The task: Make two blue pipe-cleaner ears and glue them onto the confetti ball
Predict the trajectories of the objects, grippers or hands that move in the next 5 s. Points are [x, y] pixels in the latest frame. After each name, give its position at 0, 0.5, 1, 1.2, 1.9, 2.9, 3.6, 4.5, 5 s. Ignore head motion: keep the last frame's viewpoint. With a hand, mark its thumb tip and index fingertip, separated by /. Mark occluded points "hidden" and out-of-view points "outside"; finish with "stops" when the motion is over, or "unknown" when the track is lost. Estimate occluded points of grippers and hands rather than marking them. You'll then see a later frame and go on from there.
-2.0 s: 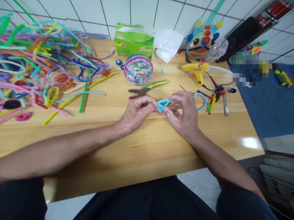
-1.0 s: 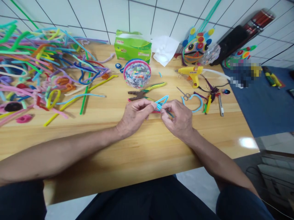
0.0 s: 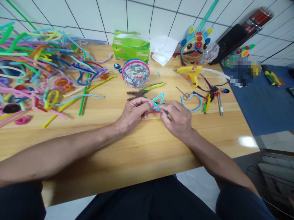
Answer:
light blue pipe cleaner triangle ear: [158, 102] [158, 102] [160, 103] [160, 103] [159, 103] [158, 103] [159, 106] stops
left hand: [157, 105]/[153, 106] [157, 104]/[152, 106] [157, 104]/[153, 106] [158, 103]/[154, 106] [162, 108]/[155, 111] [162, 107]/[154, 112] [163, 108]/[154, 114] [164, 114]/[157, 114] [161, 108]/[154, 110]
right hand: [163, 109]/[155, 108] [164, 108]/[160, 107] [161, 108]/[164, 112] [161, 109]/[165, 112] [161, 110]/[163, 113] [157, 114]/[161, 115] [164, 105]/[161, 106] [157, 113]/[162, 110] [183, 124]/[181, 124]

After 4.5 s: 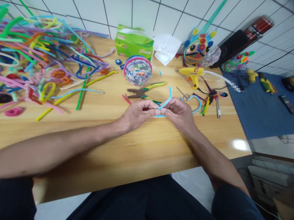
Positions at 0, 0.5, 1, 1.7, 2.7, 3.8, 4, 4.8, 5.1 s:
left hand: [165, 113]/[157, 113] [162, 107]/[154, 109] [159, 105]/[154, 109] [159, 107]/[154, 109] [162, 102]/[156, 106] [163, 106]/[156, 104] [158, 100]/[154, 104] [162, 102]/[156, 109] [161, 103]/[157, 108]
right hand: [158, 111]/[163, 109] [182, 124]/[180, 125] [211, 106]/[202, 102] [160, 112]/[155, 110] [162, 114]/[153, 112] [156, 113]/[157, 114] [157, 112]/[159, 112] [160, 112]/[160, 113] [158, 111]/[157, 111]

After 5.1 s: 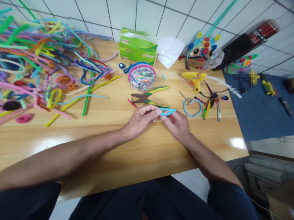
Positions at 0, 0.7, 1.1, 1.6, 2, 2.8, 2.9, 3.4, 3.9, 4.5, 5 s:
light blue pipe cleaner triangle ear: [167, 112] [164, 119] [166, 120] [164, 115] [164, 111] [163, 115] [163, 115] [165, 123] [164, 124] [164, 126] [162, 119]
left hand: [165, 112]/[160, 114] [167, 116]/[156, 119] [168, 119]/[157, 121] [165, 114]/[156, 117] [161, 113]/[158, 113] [169, 122]/[162, 120] [169, 122]/[162, 121] [168, 124]/[161, 124] [166, 123]/[160, 125] [164, 124]/[160, 126] [163, 120]/[160, 120]
right hand: [161, 117]/[160, 117] [166, 114]/[166, 119] [172, 109]/[169, 118] [163, 114]/[165, 120] [161, 116]/[166, 121] [164, 116]/[164, 113] [163, 117]/[163, 114] [166, 118]/[165, 115] [163, 116]/[165, 116] [166, 115]/[166, 112] [161, 117]/[164, 113]

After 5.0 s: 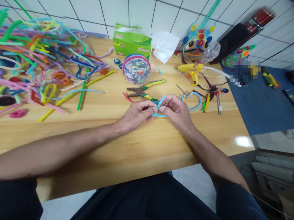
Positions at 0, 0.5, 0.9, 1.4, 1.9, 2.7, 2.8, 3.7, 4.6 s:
left hand: [160, 111]/[157, 112] [160, 110]/[157, 110] [159, 109]/[156, 111] [160, 108]/[157, 112] [161, 107]/[158, 111] [159, 103]/[153, 110] [158, 103]/[153, 109] [160, 103]/[153, 109] [158, 105]/[154, 108]
right hand: [158, 108]/[160, 104] [159, 107]/[159, 106] [158, 107]/[158, 106] [158, 110]/[156, 109] [152, 112]/[159, 103] [154, 110]/[157, 105] [152, 111]/[157, 105] [152, 112]/[157, 103] [153, 113]/[157, 103]

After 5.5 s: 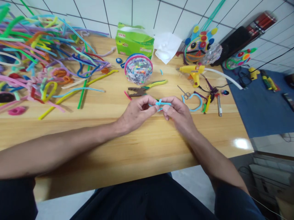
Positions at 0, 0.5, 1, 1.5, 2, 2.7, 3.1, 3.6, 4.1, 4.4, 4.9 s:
light blue pipe cleaner triangle ear: [161, 104] [163, 107] [162, 109] [160, 111] [165, 108] [165, 109] [164, 108] stops
right hand: [162, 105]/[160, 102] [157, 109]/[161, 103] [158, 111]/[158, 104] [159, 111]/[154, 109] [157, 111]/[160, 113] [161, 111]/[163, 114] [158, 112]/[161, 112] [160, 111]/[163, 112] [158, 113]/[162, 114] stops

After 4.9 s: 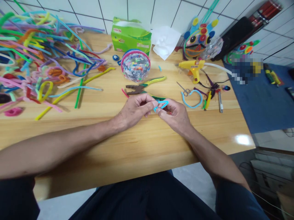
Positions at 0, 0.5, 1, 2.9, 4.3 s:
light blue pipe cleaner triangle ear: [161, 106] [162, 100] [161, 100] [152, 106] [160, 103]
left hand: [163, 105]/[154, 108] [163, 105]/[154, 107] [160, 103]/[155, 105] [148, 108]/[142, 107] [163, 104]/[153, 103]
right hand: [156, 111]/[158, 111] [158, 104]/[164, 109] [157, 105]/[163, 109] outside [191, 85]/[193, 89]

